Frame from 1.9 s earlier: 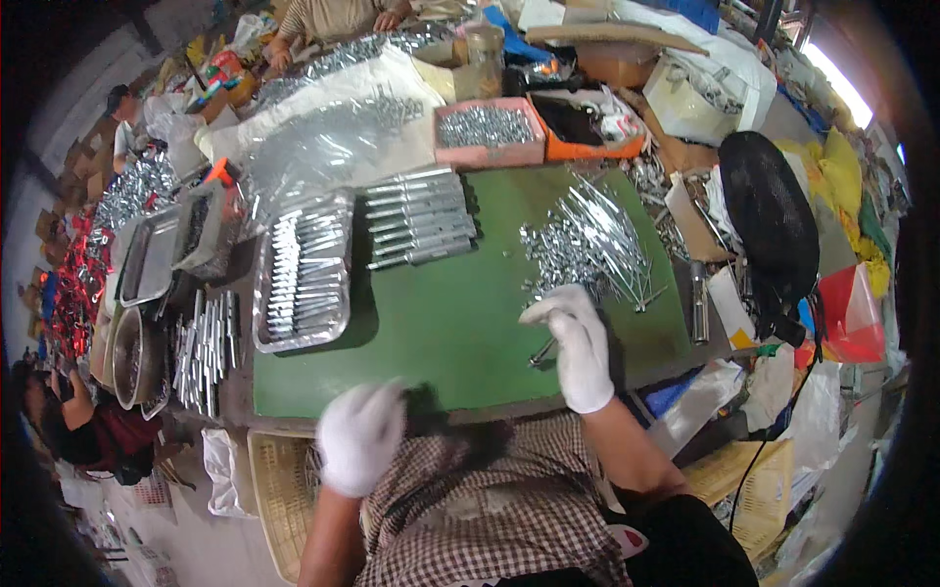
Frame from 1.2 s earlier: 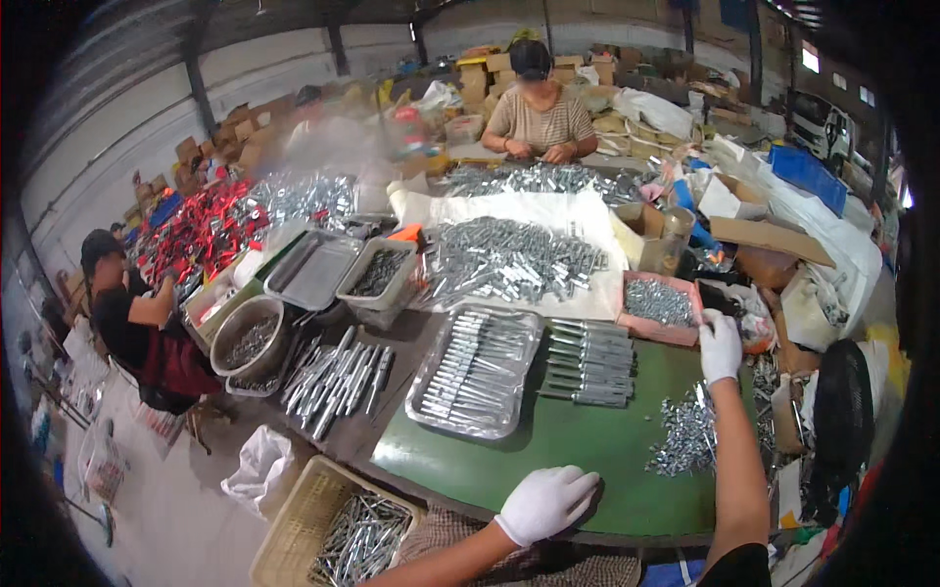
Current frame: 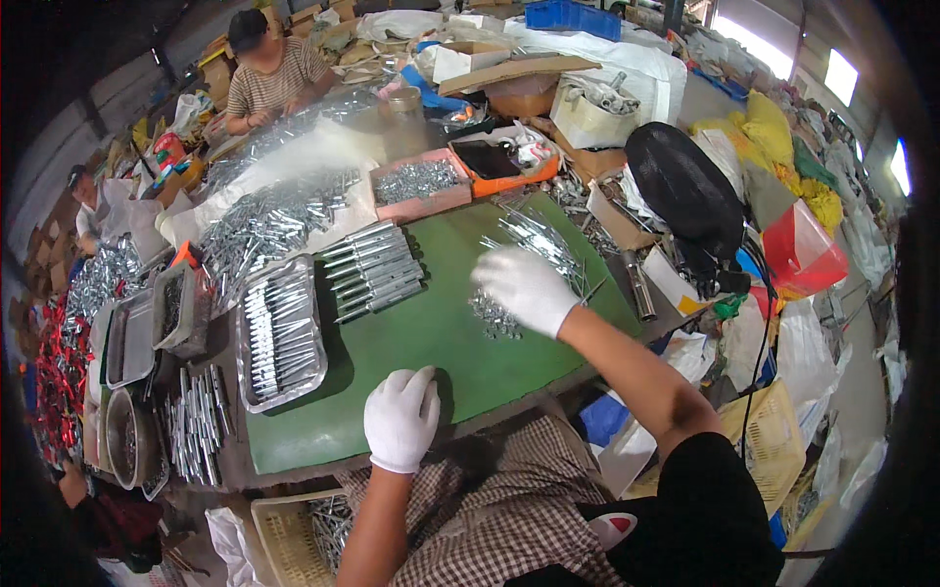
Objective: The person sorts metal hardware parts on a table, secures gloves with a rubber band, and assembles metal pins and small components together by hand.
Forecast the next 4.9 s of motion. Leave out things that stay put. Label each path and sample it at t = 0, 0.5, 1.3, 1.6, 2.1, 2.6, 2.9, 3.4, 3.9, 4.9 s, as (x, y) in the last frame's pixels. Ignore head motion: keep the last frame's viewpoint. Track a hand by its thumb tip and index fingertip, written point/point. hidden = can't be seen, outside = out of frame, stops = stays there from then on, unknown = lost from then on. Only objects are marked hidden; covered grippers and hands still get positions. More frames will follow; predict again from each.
left hand: (431, 387)/(430, 373) (430, 388)/(430, 373) (442, 397)/(435, 375) (444, 397)/(436, 372) (436, 424)/(430, 391) (424, 430)/(428, 396) (434, 418)/(427, 386) (433, 417)/(429, 386) (434, 418)/(428, 385) (443, 396)/(432, 372)
right hand: (490, 290)/(484, 280) (558, 256)/(563, 251) (461, 315)/(452, 309) (416, 317)/(409, 313) (422, 370)/(416, 368) (417, 369)/(412, 368) (413, 370)/(408, 370) (408, 371)/(404, 372) (404, 368)/(400, 371) (396, 316)/(394, 320)

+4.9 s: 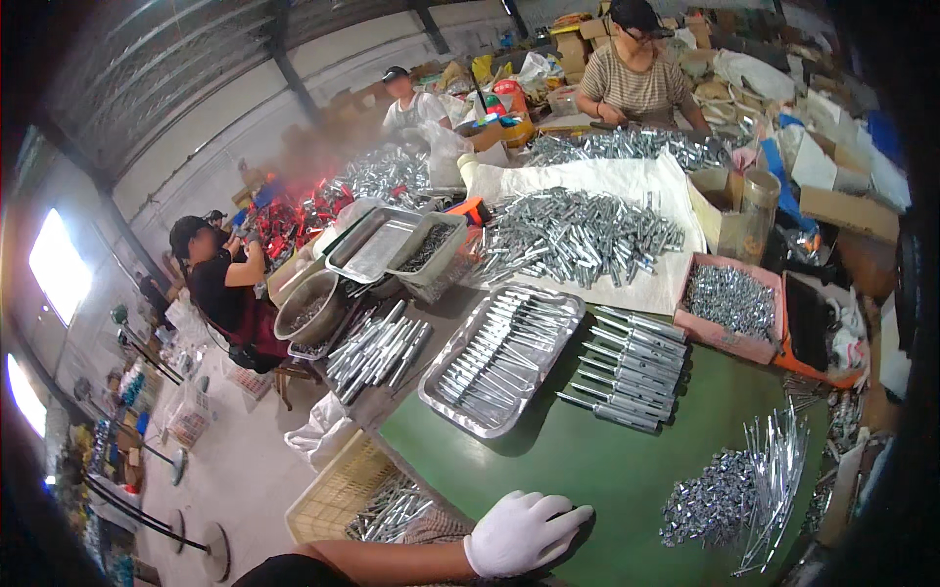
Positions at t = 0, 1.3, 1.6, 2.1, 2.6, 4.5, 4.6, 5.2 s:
handful of small dark springs: hidden outside outside outside outside hidden hidden (745, 441)
left hand: (568, 533)/(583, 509) (720, 455)/(737, 444) (745, 429)/(755, 422) (757, 468)/(758, 445) (750, 480)/(754, 465) (734, 486)/(744, 469) (734, 483)/(741, 469) (728, 488)/(729, 479)
right hand: (626, 399)/(621, 400) outside outside outside outside (750, 478)/(774, 428) (747, 478)/(772, 428) (741, 496)/(767, 436)

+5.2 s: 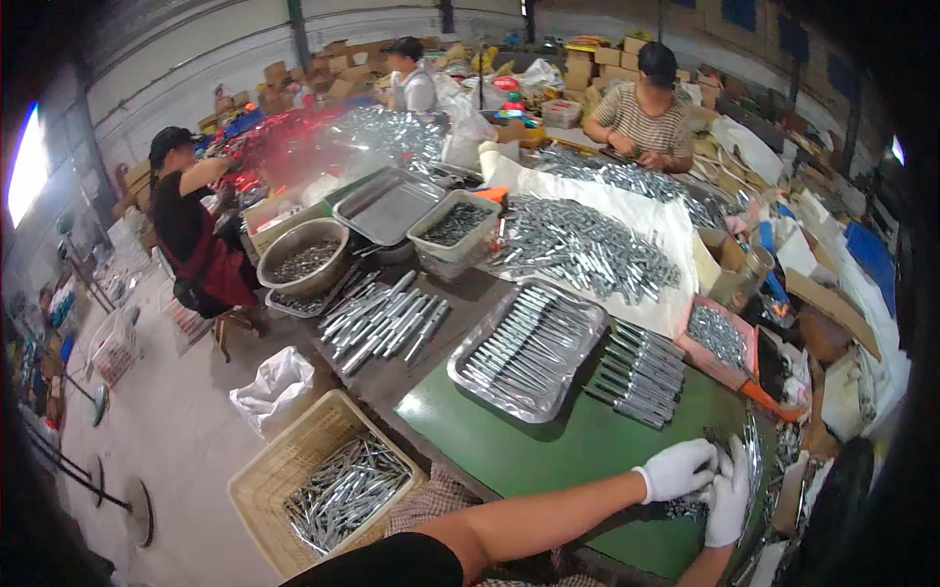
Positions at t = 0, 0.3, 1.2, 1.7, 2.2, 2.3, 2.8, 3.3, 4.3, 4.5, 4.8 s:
left hand: (709, 476)/(708, 470) (706, 467)/(707, 456) (683, 477)/(696, 473) (695, 466)/(702, 460) (709, 455)/(713, 445) (708, 452)/(711, 442) (692, 461)/(694, 456) (675, 461)/(692, 460) (701, 442)/(704, 433) (697, 447)/(695, 439) (684, 461)/(685, 451)
right hand: (720, 482)/(736, 440) (715, 463)/(720, 456) (724, 456)/(724, 453) (723, 442)/(728, 439) (720, 462)/(728, 448) (715, 458)/(726, 442) (705, 489)/(711, 479) (715, 474)/(715, 472) (709, 449)/(708, 444) (707, 450)/(712, 445) (705, 468)/(709, 466)

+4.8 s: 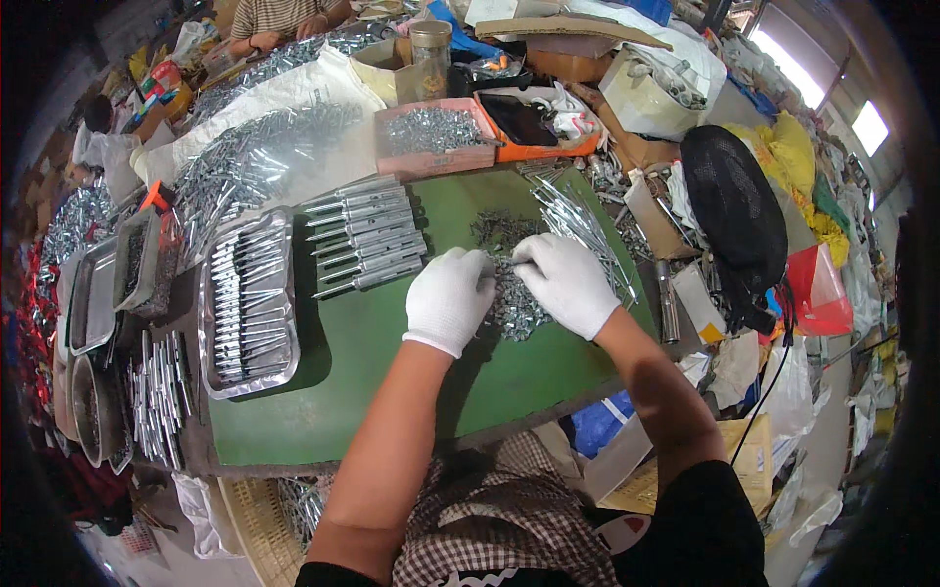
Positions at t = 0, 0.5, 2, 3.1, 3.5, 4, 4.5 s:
left hand: (489, 276)/(482, 265) (492, 270)/(486, 269) (485, 250)/(477, 246) (435, 233)/(434, 225) (436, 232)/(434, 225) (448, 235)/(447, 228) (466, 242)/(466, 235)
right hand: (518, 266)/(524, 259) (518, 259)/(521, 254) (500, 257)/(500, 237) (527, 229)/(522, 221) (530, 207)/(525, 201) (533, 215)/(534, 208) (545, 233)/(541, 229)

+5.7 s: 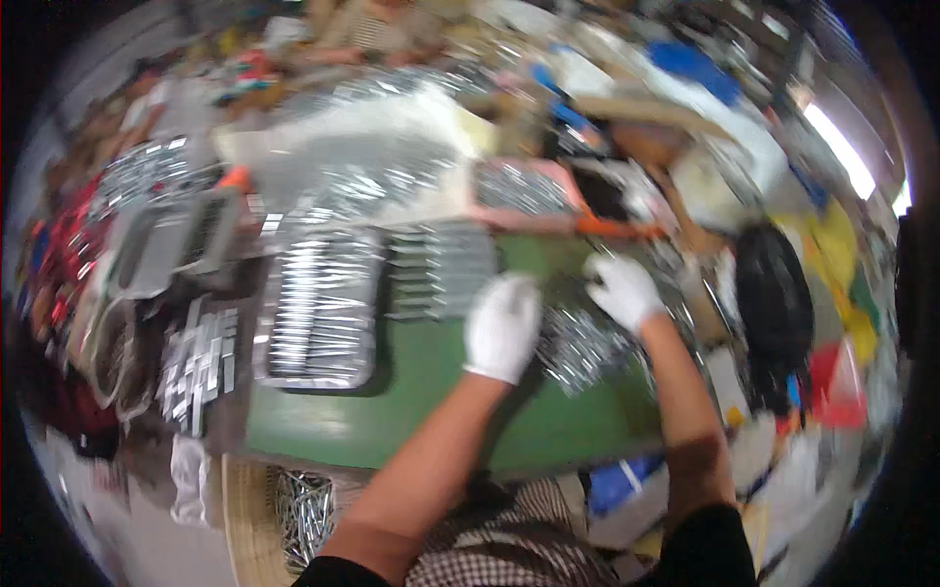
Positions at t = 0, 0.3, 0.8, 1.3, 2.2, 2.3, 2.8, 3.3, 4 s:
left hand: (535, 292)/(535, 285) (564, 300)/(563, 289) (583, 306)/(588, 284) (588, 308)/(583, 301) (565, 328)/(564, 320) (564, 333)/(564, 324) (594, 353)/(597, 340) (581, 375)/(574, 365) (552, 312)/(547, 308)
right hand: (597, 289)/(599, 275) (619, 292)/(614, 282) (604, 292)/(600, 261) (601, 308)/(599, 296) (602, 402)/(607, 393) (598, 404)/(604, 395) (616, 377)/(610, 369) (593, 393)/(601, 391) (609, 294)/(610, 292)

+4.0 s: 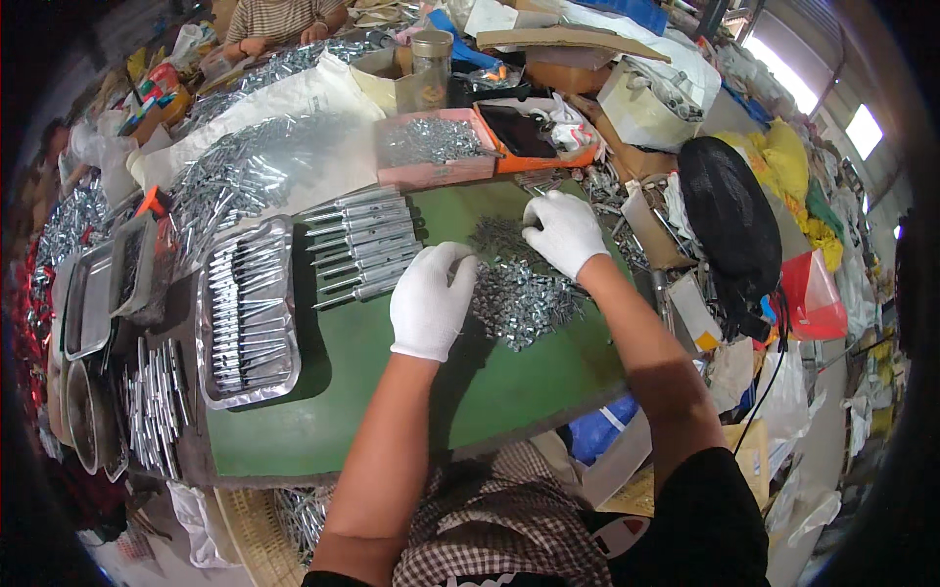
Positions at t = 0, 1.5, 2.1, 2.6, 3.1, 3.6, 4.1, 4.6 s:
small thin metal spring: hidden (502, 256) (472, 242) (518, 275) (440, 229) (420, 233) (428, 230) (437, 227)
left hand: (469, 261)/(464, 258) (501, 268)/(496, 253) (468, 247)/(464, 250) (509, 281)/(506, 276) (432, 234)/(440, 230) (415, 249)/(422, 243) unknown
right hand: (534, 228)/(536, 226) (516, 261)/(513, 250) (540, 299)/(540, 292) (525, 287)/(527, 277) (531, 305)/(527, 302) (489, 229)/(495, 224) (499, 218)/(505, 216) (544, 360)/(555, 355)

